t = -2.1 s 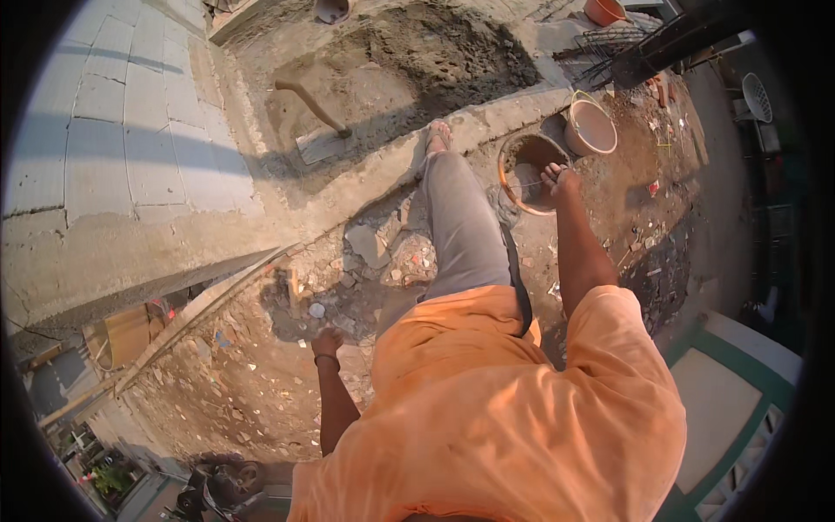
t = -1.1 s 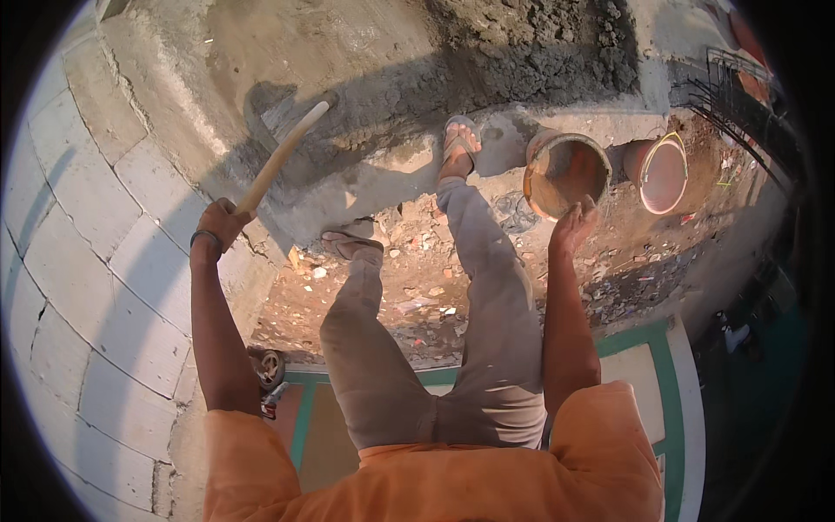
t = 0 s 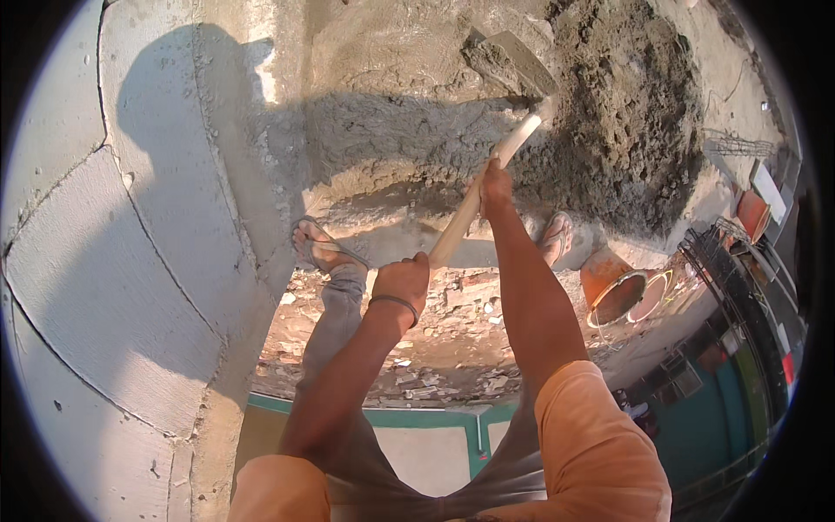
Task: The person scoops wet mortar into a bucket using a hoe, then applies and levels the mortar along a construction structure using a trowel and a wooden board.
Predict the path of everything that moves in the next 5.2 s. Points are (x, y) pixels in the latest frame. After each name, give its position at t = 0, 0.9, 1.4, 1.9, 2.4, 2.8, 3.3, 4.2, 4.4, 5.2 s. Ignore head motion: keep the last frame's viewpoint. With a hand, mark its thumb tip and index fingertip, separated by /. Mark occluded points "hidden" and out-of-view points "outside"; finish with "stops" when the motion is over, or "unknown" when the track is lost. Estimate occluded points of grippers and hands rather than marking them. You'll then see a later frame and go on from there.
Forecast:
wooden-handled hoe: (485, 177) (518, 204) (386, 244) (361, 134) (451, 207) (427, 216) (411, 234) (425, 215) (470, 217) (634, 424)
left hand: (414, 282)/(416, 266) (493, 305)/(488, 300) (331, 397)/(325, 377) (380, 268)/(368, 254) (463, 369)/(454, 362) (363, 349)/(353, 327) (365, 382)/(354, 364) (434, 370)/(412, 353) (527, 406)/(487, 362) outside/(590, 515)
right hand: (496, 155)/(484, 167) (510, 179)/(509, 180) (359, 251)/(363, 251) (328, 96)/(343, 99) (438, 265)/(445, 247) (409, 194)/(414, 196) (390, 217)/(393, 217) (407, 187)/(409, 188) (444, 179)/(446, 180) (643, 398)/(639, 394)

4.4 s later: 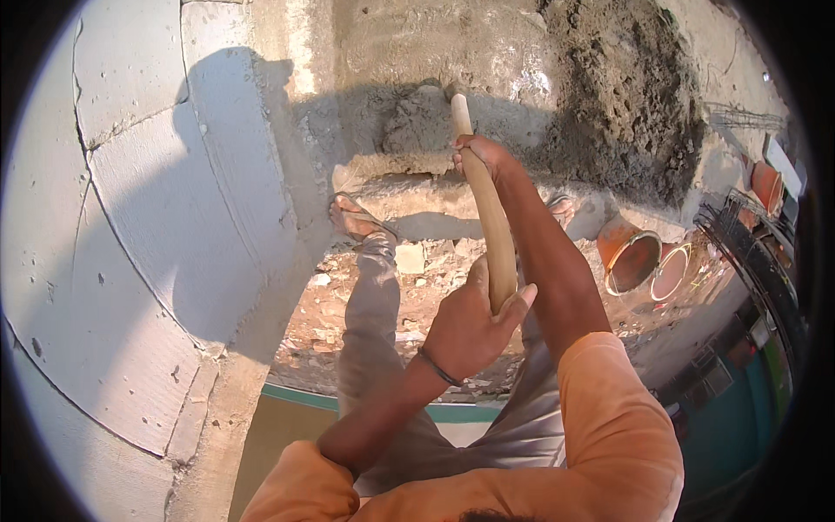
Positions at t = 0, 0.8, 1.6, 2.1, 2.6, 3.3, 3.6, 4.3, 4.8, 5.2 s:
wooden-handled hoe: (478, 172) (673, 390) (630, 229) (460, 167) (386, 165) (656, 389) (666, 408) (609, 313) (483, 162) (479, 178)
left hand: (528, 295)/(491, 268) (595, 510)/(616, 459) (512, 351)/(506, 328) (437, 250)/(434, 248) (400, 274)/(387, 271) outside/(608, 490) (591, 512)/(629, 457) (465, 341)/(476, 320) (451, 358)/(437, 343) (461, 347)/(446, 333)
right hand: (454, 145)/(456, 147) (662, 347)/(658, 343) (608, 241)/(605, 239) (452, 150)/(450, 152) (371, 149)/(373, 151) (642, 326)/(632, 324) (661, 365)/(654, 362) (606, 309)/(605, 306) (586, 289)/(576, 289) (598, 256)/(592, 253)

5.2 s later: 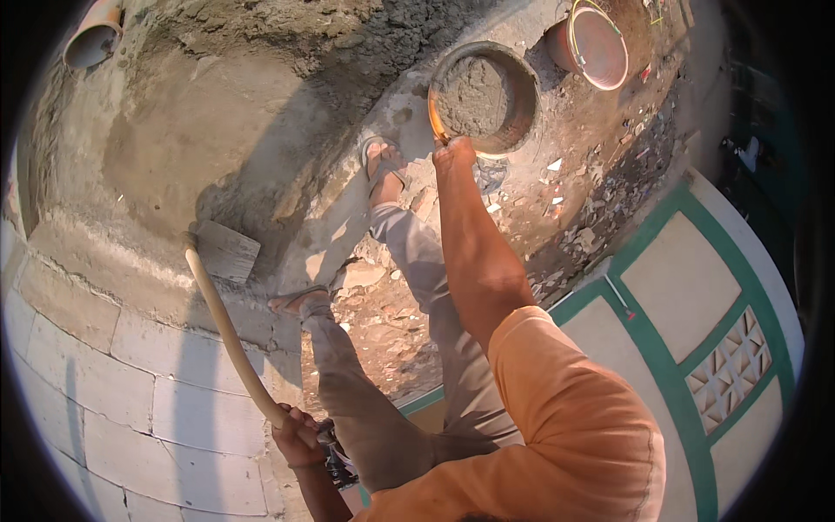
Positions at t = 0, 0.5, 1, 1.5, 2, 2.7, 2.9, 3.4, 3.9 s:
wooden-handled hoe: (221, 320) (244, 258) (245, 287) (230, 297) (374, 372) (471, 223) (416, 222) (248, 268) (236, 320)
left hand: (296, 415)/(288, 409) (315, 348)/(304, 341) (314, 353)/(299, 346) (255, 374)/(264, 368) outside/(436, 500) (347, 326)/(342, 313) (387, 365)/(377, 350) (275, 349)/(280, 339) (282, 389)/(281, 382)
right hand: (470, 139)/(466, 137) (224, 242)/(233, 225) (237, 280)/(243, 274) (234, 261)/(241, 257) (357, 235)/(363, 235) (437, 237)/(445, 224) (388, 235)/(391, 217) (243, 227)/(251, 217) (231, 291)/(234, 291)

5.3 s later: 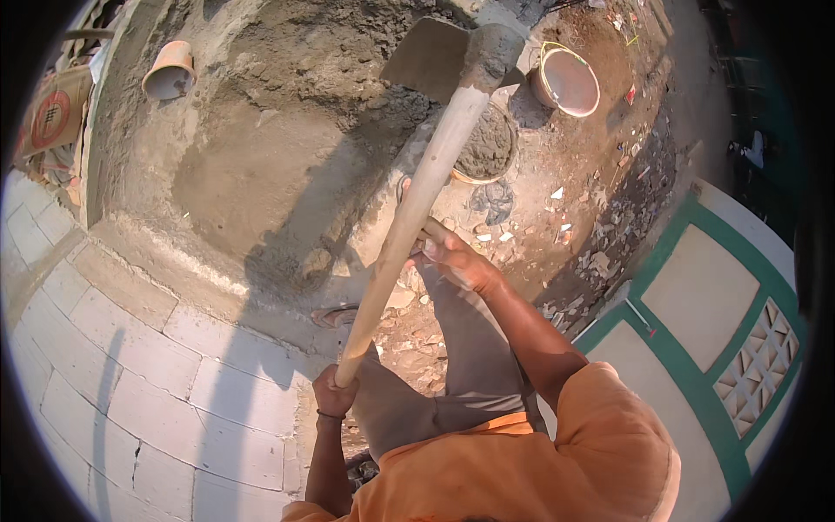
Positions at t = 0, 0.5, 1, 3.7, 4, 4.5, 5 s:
orange mortar-stained bucket: (483, 142) (481, 136) (502, 181) outside outside outside outside
wooden-handled hoe: (417, 202) (288, 249) (277, 265) hidden hidden hidden hidden
left hand: (359, 374)/(351, 368) (309, 324)/(303, 325) (278, 307)/(264, 305) outside unknown
right hand: (433, 230)/(427, 215) (523, 167)/(514, 167) (557, 217)/(540, 216) outside outside outside unknown

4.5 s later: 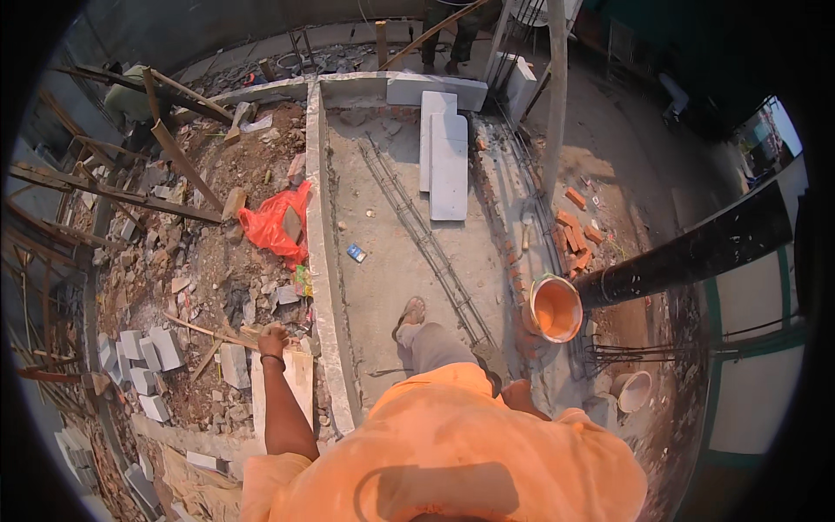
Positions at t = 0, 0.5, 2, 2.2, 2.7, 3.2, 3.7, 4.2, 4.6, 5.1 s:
orange mortar-stained bucket: (488, 364) (479, 340) (518, 187) (519, 169) (515, 159) stops
metal trowel with wooden handle: (527, 226) (527, 226) (527, 226) (527, 226) (527, 226) (527, 226) (515, 242) (514, 162) (507, 176) (501, 165)
left hand: (281, 328)/(283, 327) (314, 279)/(315, 282) (357, 129)/(354, 134) (359, 143)/(354, 150) (363, 123)/(359, 130) (410, 102)/(405, 107) (407, 133)/(399, 131) (483, 144)/(479, 147) (480, 137)/(477, 142) (400, 140)/(390, 136)
right hand: (531, 381)/(521, 381) (472, 374)/(478, 384) (535, 214)/(526, 216) (534, 189)/(526, 193) (524, 182)/(517, 182) (523, 212)/(516, 213) (513, 251)/(520, 253) (500, 157)/(502, 164) (491, 166)/(493, 176) (494, 159)/(493, 162)

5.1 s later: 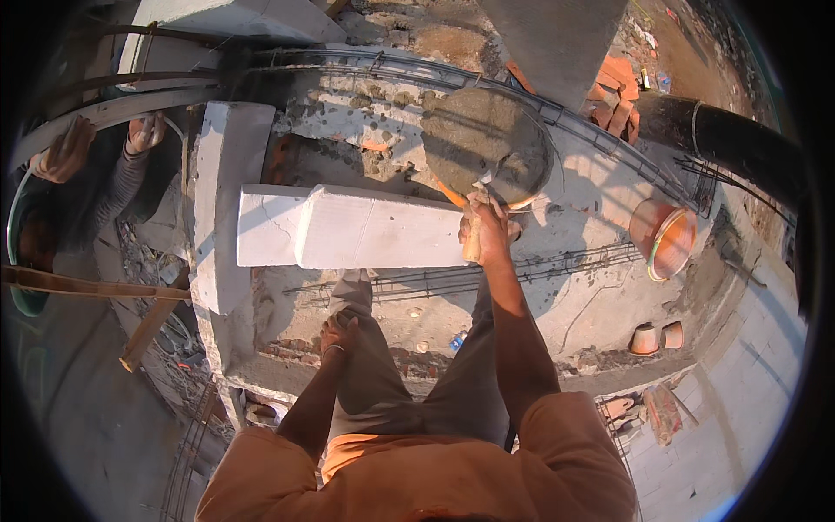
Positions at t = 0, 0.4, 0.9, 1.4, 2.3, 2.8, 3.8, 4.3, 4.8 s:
metal trowel with wooden handle: (485, 183) (492, 203) (311, 110) (474, 153) (508, 194) (528, 197) (480, 211) (320, 109) (488, 165)
left hand: (353, 321)/(333, 319) (358, 312)/(344, 312) (352, 312)/(340, 312) (356, 297)/(342, 300) (364, 300)/(348, 302) (354, 298)/(339, 301) (360, 305)/(346, 308) (352, 303)/(341, 306) (361, 295)/(346, 299)
right hand: (475, 204)/(472, 199) (488, 242)/(490, 230) (293, 111)/(305, 116) (483, 205)/(494, 186) (513, 236)/(517, 211) (511, 230)/(528, 220) (479, 239)/(480, 222) (319, 103)/(328, 106) (488, 219)/(500, 204)

